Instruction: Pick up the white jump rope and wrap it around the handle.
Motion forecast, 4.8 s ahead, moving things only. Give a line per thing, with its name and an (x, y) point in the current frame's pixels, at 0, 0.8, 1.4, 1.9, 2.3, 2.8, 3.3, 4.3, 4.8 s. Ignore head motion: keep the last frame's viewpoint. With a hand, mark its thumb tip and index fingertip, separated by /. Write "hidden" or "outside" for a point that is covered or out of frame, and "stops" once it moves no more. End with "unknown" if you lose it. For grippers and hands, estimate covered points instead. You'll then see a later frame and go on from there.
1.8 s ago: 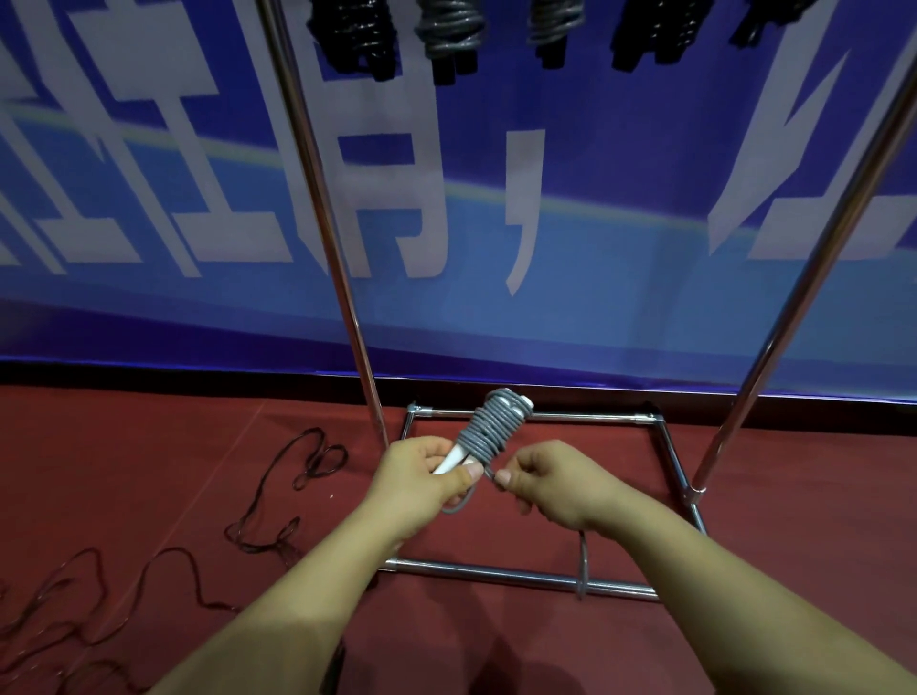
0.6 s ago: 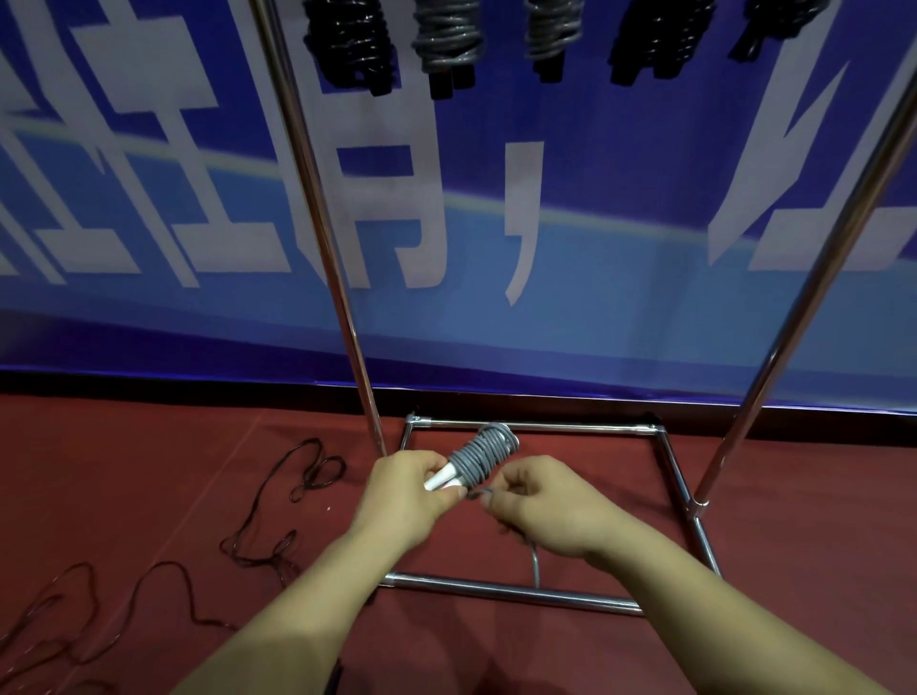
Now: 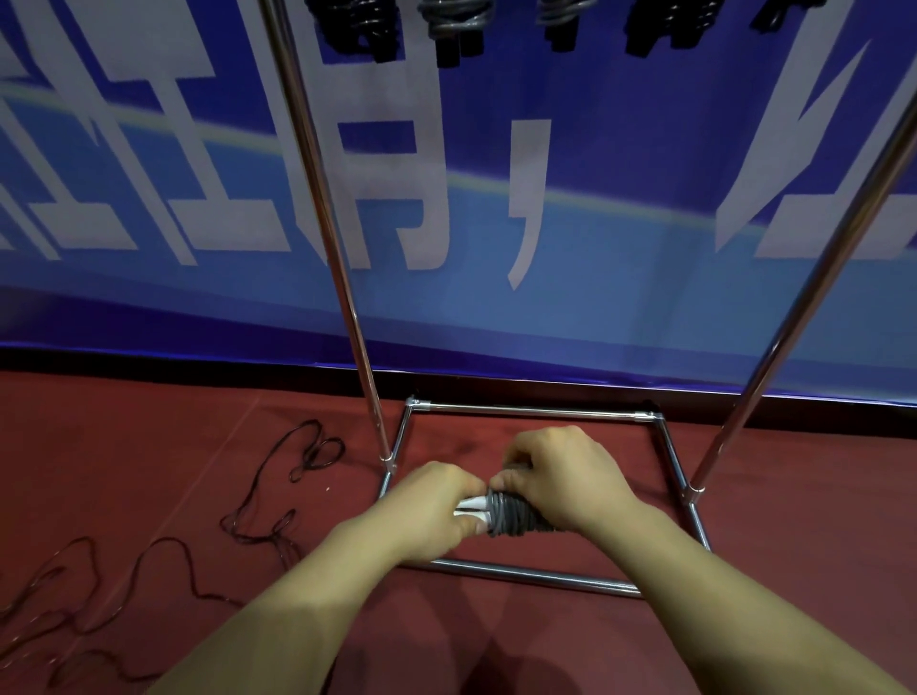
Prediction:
white-handled jump rope with gray cord: (509, 513) (566, 481) (503, 395) (490, 397) (488, 407) (492, 428) (463, 491) (469, 444) (486, 471)
left hand: (486, 518)/(469, 511) (520, 501)/(532, 489) (500, 429)/(508, 430) (488, 426)/(492, 435) (491, 434)/(489, 439) (486, 464)/(478, 461) (474, 523)/(477, 513) (435, 385)/(457, 383) (478, 402)/(474, 429)
right hand: (488, 472)/(506, 463) (540, 471)/(533, 466) (507, 439)/(504, 453) (486, 442)/(513, 472) (492, 449)/(522, 459) (491, 465)/(496, 466) (461, 497)/(475, 496) (461, 390)/(466, 416) (496, 426)/(499, 438)

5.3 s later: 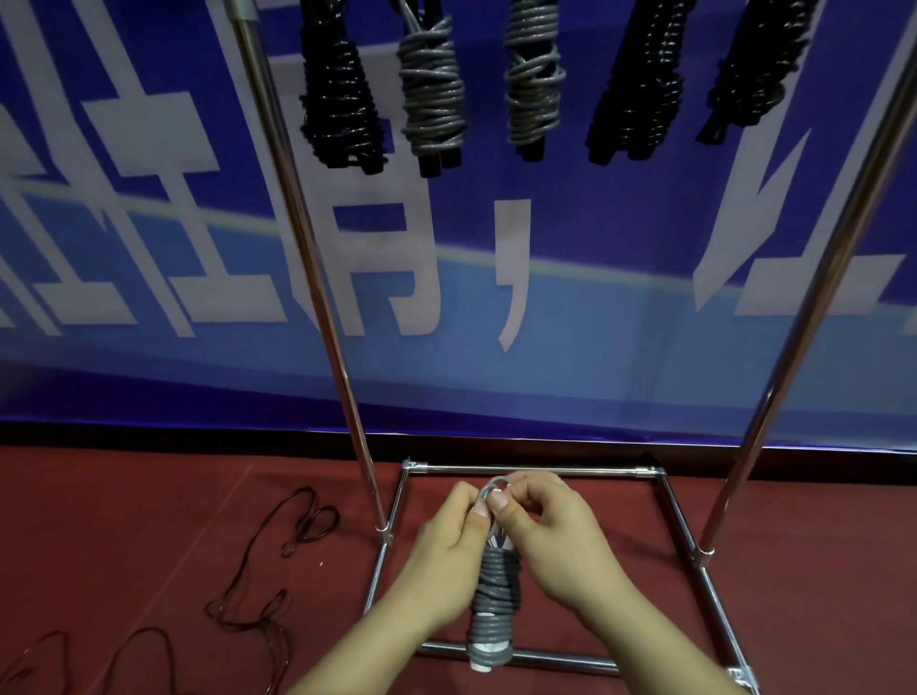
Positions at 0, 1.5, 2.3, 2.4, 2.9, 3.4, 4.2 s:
white-handled jump rope with gray cord: (496, 585) (470, 574) (522, 545) (530, 524) (635, 272) outside outside
left hand: (483, 499)/(483, 527) (477, 506)/(500, 495) (521, 477)/(524, 479) (531, 455)/(532, 464) (658, 169)/(616, 251) outside outside
right hand: (492, 498)/(498, 517) (502, 497)/(507, 469) (538, 462)/(558, 463) (548, 442)/(562, 429) (664, 175)/(636, 181) outside outside

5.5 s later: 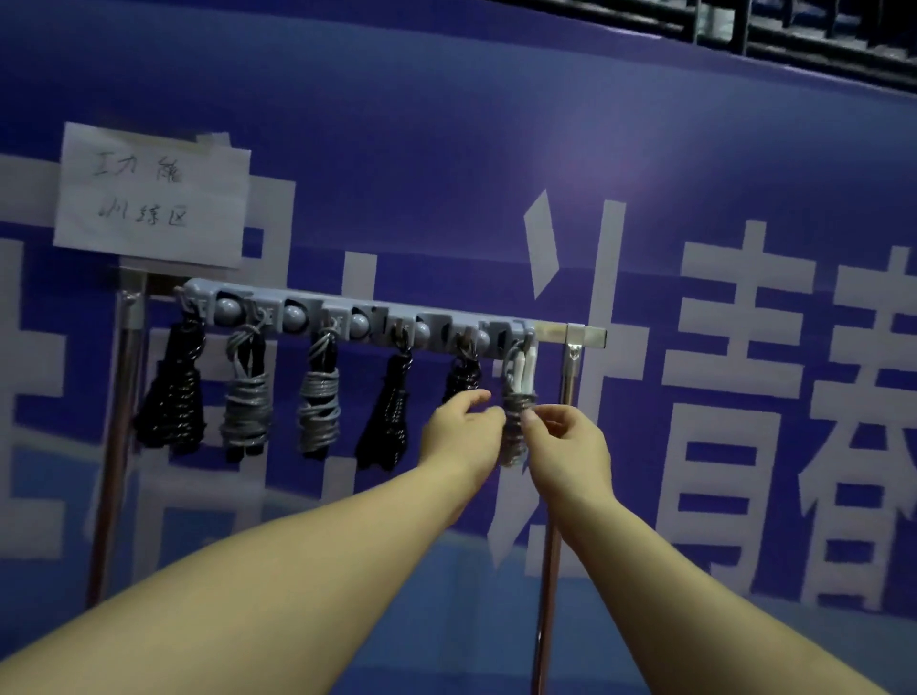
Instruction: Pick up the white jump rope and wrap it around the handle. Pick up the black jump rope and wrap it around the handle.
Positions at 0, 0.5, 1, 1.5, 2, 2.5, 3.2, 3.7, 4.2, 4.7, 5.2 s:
white-handled jump rope with gray cord: (517, 404) hidden hidden hidden hidden hidden hidden (502, 453) (502, 453) (502, 453) hidden
left hand: (497, 411)/(498, 393) outside outside outside outside outside outside outside outside outside outside
right hand: (532, 407)/(531, 406) (187, 653)/(202, 687) outside outside outside outside outside outside outside outside outside

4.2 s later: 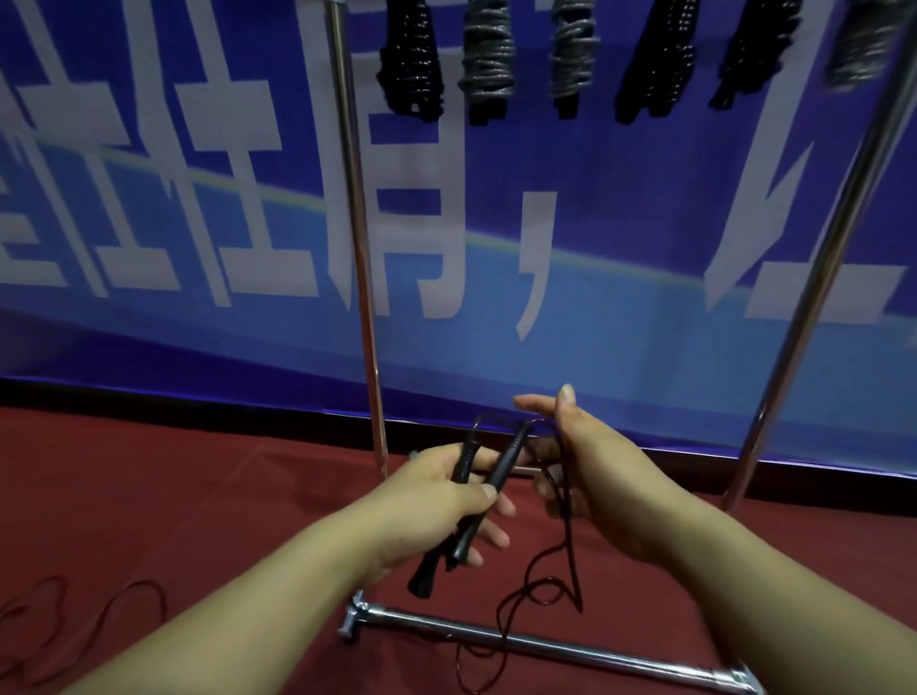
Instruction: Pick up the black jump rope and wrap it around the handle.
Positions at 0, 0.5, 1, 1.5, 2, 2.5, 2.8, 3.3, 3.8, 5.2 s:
black jump rope: (470, 502) (478, 497) (523, 461) (480, 445) (442, 428) (405, 417) (461, 443) (507, 472) (522, 496) (470, 500)
left hand: (490, 482)/(512, 466) (504, 513)/(515, 498) (473, 431)/(484, 470) (476, 410)/(493, 418) (436, 409)/(449, 403) (416, 414)/(425, 411) (459, 462)/(466, 462) (524, 480)/(513, 495) (519, 503)/(529, 503) (459, 508)/(459, 520)
right hand: (551, 389)/(506, 405) (537, 420)/(537, 445) (548, 423)/(539, 436) (518, 458)/(507, 464) (498, 471)/(486, 474) (508, 473)/(524, 498) (548, 478)/(527, 452) (525, 426)/(547, 466) (544, 462)/(544, 486) (581, 466)/(586, 488)

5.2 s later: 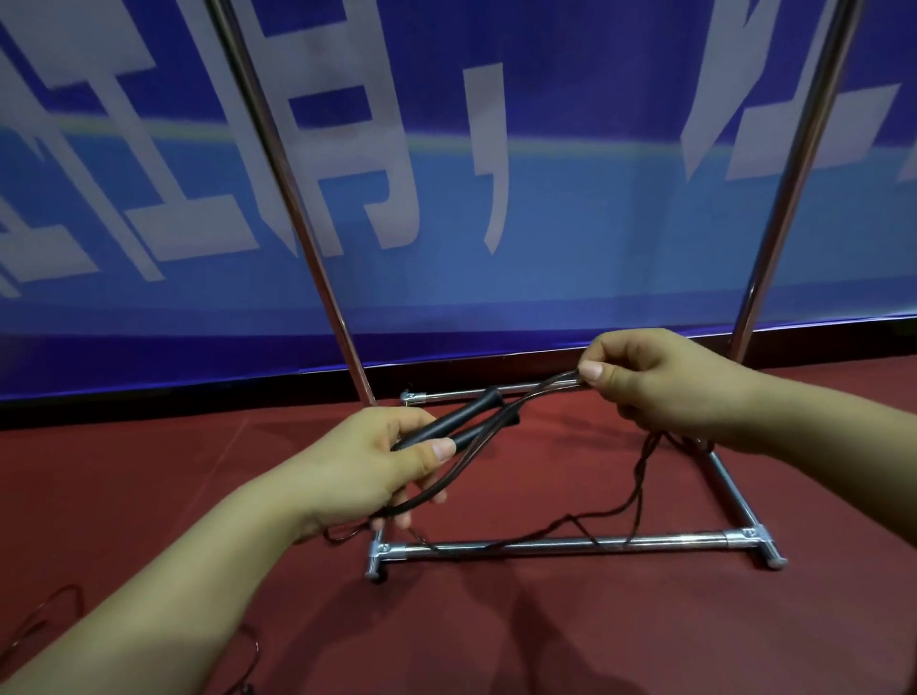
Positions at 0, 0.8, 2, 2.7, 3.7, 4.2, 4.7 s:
black jump rope: (463, 428) (504, 430) (442, 365) (459, 411) (534, 488) (528, 434) (494, 366)
left hand: (452, 440)/(455, 452) (505, 437)/(499, 467) (436, 370)/(430, 406) (456, 416)/(434, 449) (526, 497)/(503, 509) (521, 439)/(499, 482) (483, 368)/(481, 421)
right hand: (580, 367)/(589, 389) (574, 348)/(592, 367) (534, 400)/(553, 430) (527, 394)/(529, 417) (538, 411)/(570, 435) (579, 444)/(572, 455) (510, 390)/(541, 410)

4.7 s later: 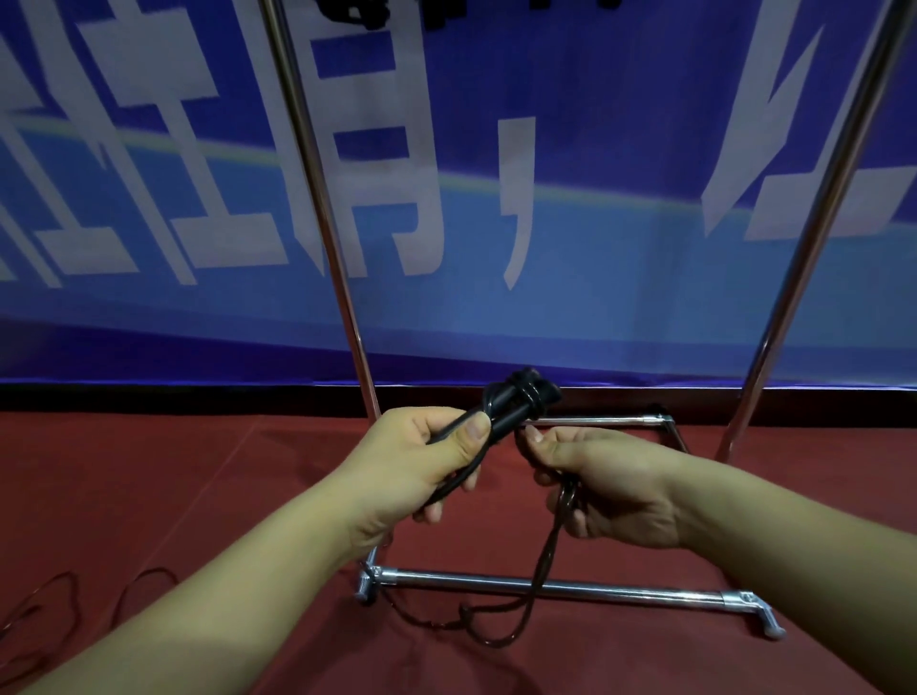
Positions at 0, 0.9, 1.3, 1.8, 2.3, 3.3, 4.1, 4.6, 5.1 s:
black jump rope: (502, 410) (473, 393) (458, 396) (440, 400) (456, 417) (419, 407) (429, 403) (454, 415) (510, 465)
left hand: (491, 414)/(485, 463) (467, 395)/(468, 434) (454, 397)/(450, 436) (434, 399)/(424, 440) (450, 416)/(437, 454) (420, 405)/(408, 424) (430, 402)/(418, 424) (457, 415)/(443, 421) (507, 474)/(486, 475)
right hand: (515, 433)/(543, 456) (507, 448)/(484, 468) (504, 457)/(489, 476) (520, 450)/(501, 472) (522, 454)/(513, 481) (545, 443)/(538, 458) (513, 473)/(493, 473) (503, 462)/(516, 475) (542, 405)/(536, 436)

